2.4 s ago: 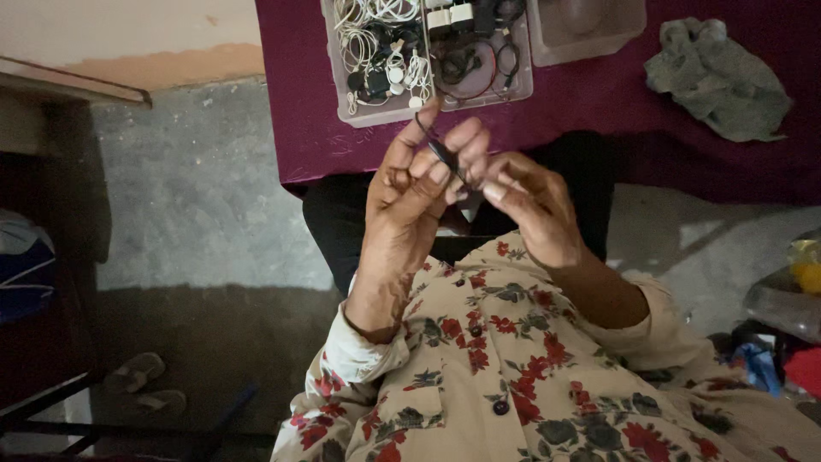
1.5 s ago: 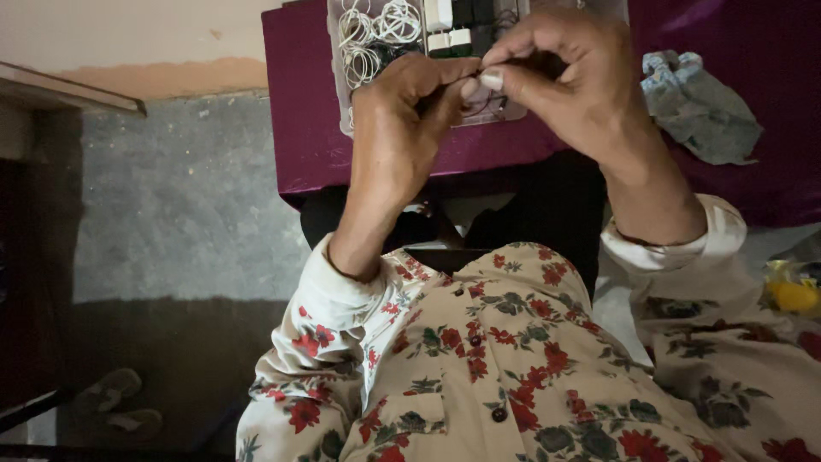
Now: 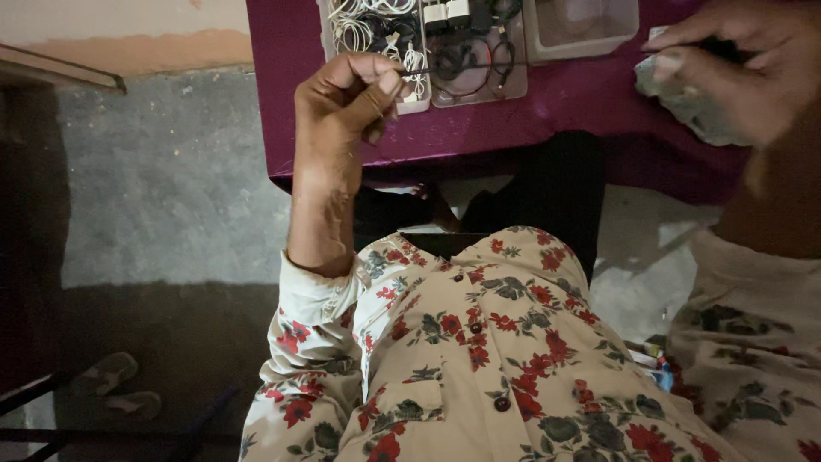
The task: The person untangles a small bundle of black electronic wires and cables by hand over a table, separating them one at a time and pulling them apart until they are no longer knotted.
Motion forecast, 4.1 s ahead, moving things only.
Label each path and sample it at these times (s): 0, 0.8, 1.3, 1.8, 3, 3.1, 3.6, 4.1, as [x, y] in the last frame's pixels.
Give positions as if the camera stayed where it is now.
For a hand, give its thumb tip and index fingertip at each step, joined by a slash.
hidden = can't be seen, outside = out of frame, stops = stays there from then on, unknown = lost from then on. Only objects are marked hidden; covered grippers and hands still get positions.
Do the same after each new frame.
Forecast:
black wired earphones: [539, 62] [492, 103] [451, 119] [472, 138] [470, 149] [471, 152] [457, 165] [466, 168]
left hand: [393, 74]/[393, 71] [457, 112]/[464, 113] [439, 123]/[432, 74] [443, 154]/[441, 147] [452, 157]/[457, 153] [456, 160]/[459, 155] [455, 177]/[438, 155] [446, 183]/[446, 162]
right hand: [664, 51]/[663, 48] [522, 70]/[511, 61] [479, 137]/[482, 120] [492, 112]/[504, 116] [495, 132]/[496, 130] [488, 146]/[476, 144] [472, 158]/[465, 148] [485, 170]/[490, 141]

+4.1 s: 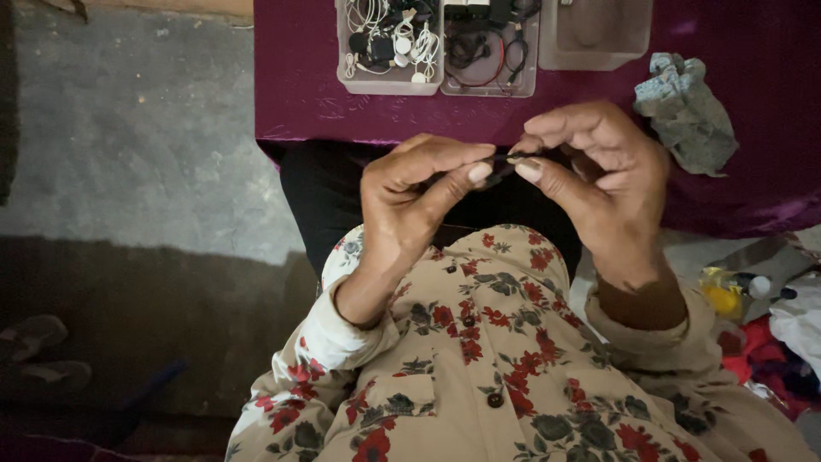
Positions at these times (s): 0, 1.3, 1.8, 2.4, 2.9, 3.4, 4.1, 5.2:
black wired earphones: [505, 160] [512, 159] [498, 142] [515, 154] [521, 161] [507, 140] [511, 129] [515, 140]
left hand: [482, 173]/[486, 151] [495, 166]/[489, 155] [471, 146]/[464, 146] [511, 162]/[493, 147] [507, 159]/[508, 148] [492, 138]/[489, 142] [472, 119]/[472, 128] [491, 148]/[491, 136]
right hand: [524, 165]/[537, 136] [529, 165]/[575, 115] [515, 156]/[528, 141] [533, 164]/[589, 111] [542, 159]/[538, 157] [556, 147]/[543, 132] [551, 147]/[548, 142] [538, 163]/[552, 155]

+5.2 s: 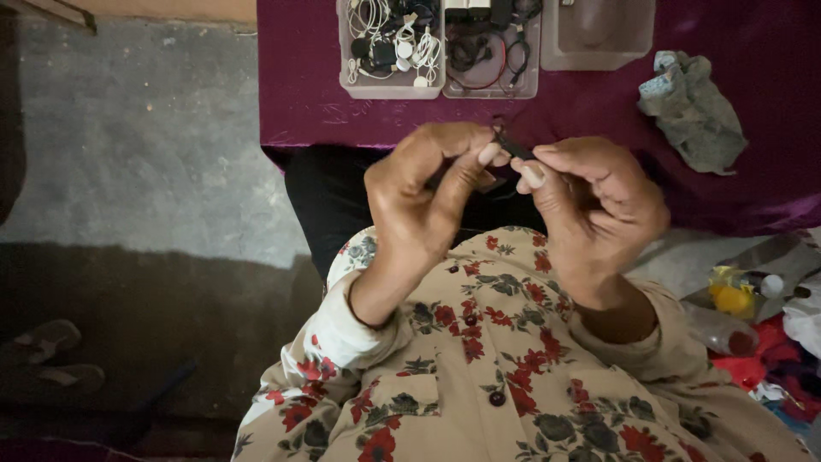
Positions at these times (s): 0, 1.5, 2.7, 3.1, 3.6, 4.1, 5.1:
black wired earphones: [509, 142] [504, 97] [484, 47] [479, 63] [473, 82] [494, 82] [491, 86]
left hand: [485, 151]/[485, 139] [488, 113]/[487, 77] [480, 22]/[474, 20] [469, 17]/[462, 25] [466, 23]/[474, 47] [480, 95]/[495, 71] [477, 86]/[475, 89]
right hand: [533, 164]/[546, 157] [528, 106]/[526, 95] [494, 20]/[495, 19] [493, 44]/[503, 42] [489, 62]/[488, 65] [502, 58]/[499, 61] [506, 82]/[506, 67]

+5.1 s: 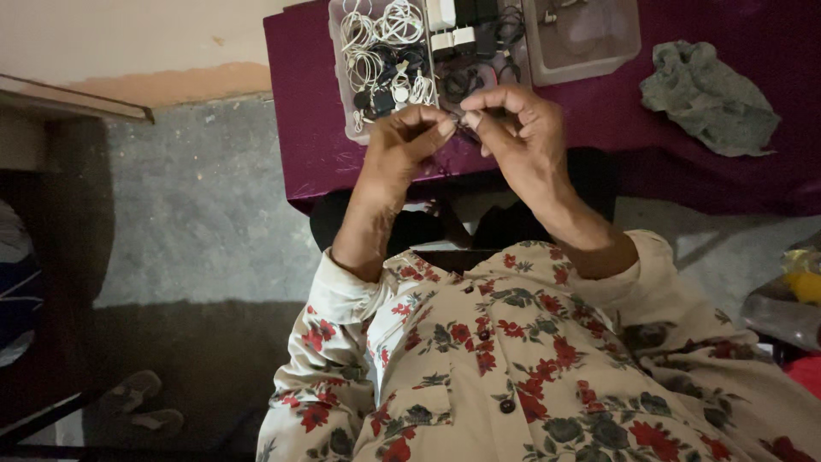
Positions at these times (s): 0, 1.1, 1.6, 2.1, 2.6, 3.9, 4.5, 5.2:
black wired earphones: [459, 123] [462, 135] [470, 125] [473, 126] [470, 132] [471, 128] [475, 147] [473, 150]
left hand: [446, 127]/[446, 128] [446, 130]/[450, 129] [452, 126]/[461, 112] [468, 142]/[467, 109] [473, 146]/[463, 103] [459, 134]/[460, 128] [465, 146]/[475, 140] [456, 135]/[469, 130]
right hand: [473, 118]/[469, 105] [491, 141]/[490, 121] [490, 132]/[491, 118] [493, 132]/[493, 119] [497, 137]/[494, 124] [478, 143]/[482, 132] [491, 137]/[495, 126] [488, 146]/[491, 138]

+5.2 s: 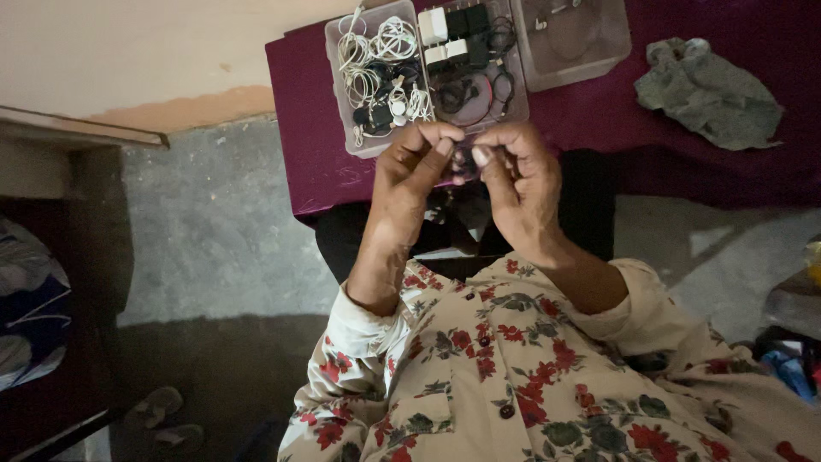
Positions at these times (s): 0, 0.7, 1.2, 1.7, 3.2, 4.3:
black wired earphones: [463, 157] [466, 158] [471, 156] [465, 158] [447, 139] [480, 144]
left hand: [446, 143]/[458, 137] [454, 155]/[453, 146] [458, 163]/[460, 143] [431, 166]/[426, 189] [269, 144]/[286, 143] [427, 145]/[434, 143]
right hand: [478, 152]/[481, 144] [479, 147]/[465, 148] [490, 137]/[492, 131] [490, 131]/[484, 137] [566, 88]/[553, 97] [518, 124]/[513, 125]

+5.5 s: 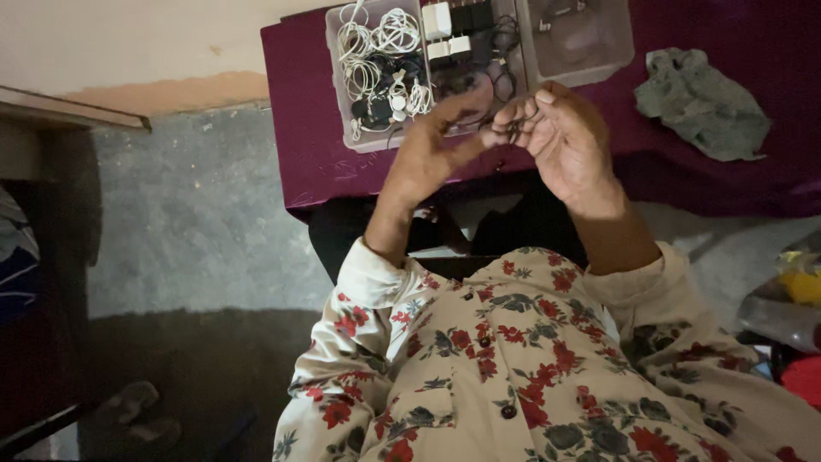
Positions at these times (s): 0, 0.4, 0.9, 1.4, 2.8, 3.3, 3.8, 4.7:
black wired earphones: [493, 126] [485, 131] [481, 146] [478, 151] [463, 160] [490, 161] [498, 137] [456, 140]
left hand: [488, 137]/[483, 92] [463, 133]/[466, 117] [445, 150]/[452, 129] [445, 144]/[450, 148] [359, 114]/[370, 125] [478, 170]/[488, 157] [411, 140]/[409, 142] [390, 113]/[458, 94]
right hand: [551, 97]/[534, 113] [529, 124]/[516, 125] [511, 149]/[503, 142] [508, 151]/[506, 140] [593, 143]/[581, 135] [515, 151]/[509, 138] [569, 101]/[582, 87] [519, 125]/[515, 111]

